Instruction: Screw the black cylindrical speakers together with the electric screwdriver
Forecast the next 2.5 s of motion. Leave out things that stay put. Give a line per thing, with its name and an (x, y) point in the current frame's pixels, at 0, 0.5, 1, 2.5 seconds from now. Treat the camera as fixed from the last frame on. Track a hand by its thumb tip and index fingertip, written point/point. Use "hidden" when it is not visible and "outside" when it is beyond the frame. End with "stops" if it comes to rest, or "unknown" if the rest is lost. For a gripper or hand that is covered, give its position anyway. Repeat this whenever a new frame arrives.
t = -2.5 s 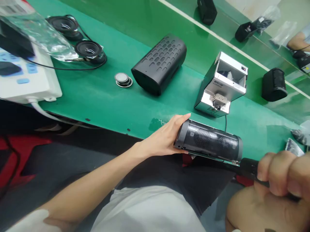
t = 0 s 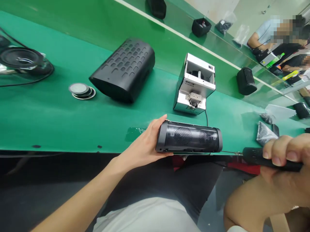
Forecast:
black cylindrical speaker: (189, 138) (186, 139) (186, 140) (226, 70)
black corded electric screwdriver: hidden hidden (288, 165) (225, 112)
left hand: (170, 151)/(167, 115) (165, 148)/(165, 118) (166, 150)/(165, 120) (226, 68)/(215, 63)

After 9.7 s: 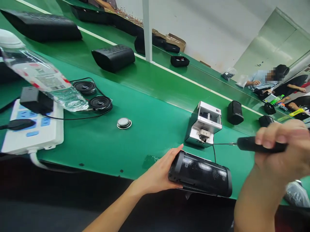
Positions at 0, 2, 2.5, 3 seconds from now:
black cylindrical speaker: (201, 174) hidden hidden (193, 176)
black corded electric screwdriver: (266, 144) hidden hidden (256, 124)

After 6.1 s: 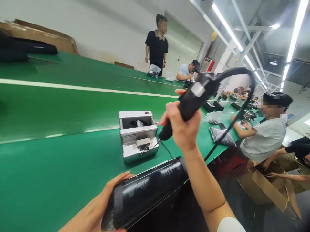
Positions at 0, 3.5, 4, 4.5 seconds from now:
black corded electric screwdriver: (188, 104) (187, 122) (207, 110) (186, 100)
right hand: (168, 94)/(178, 94) (163, 126)/(175, 124) (192, 104)/(197, 98) (163, 103)/(173, 93)

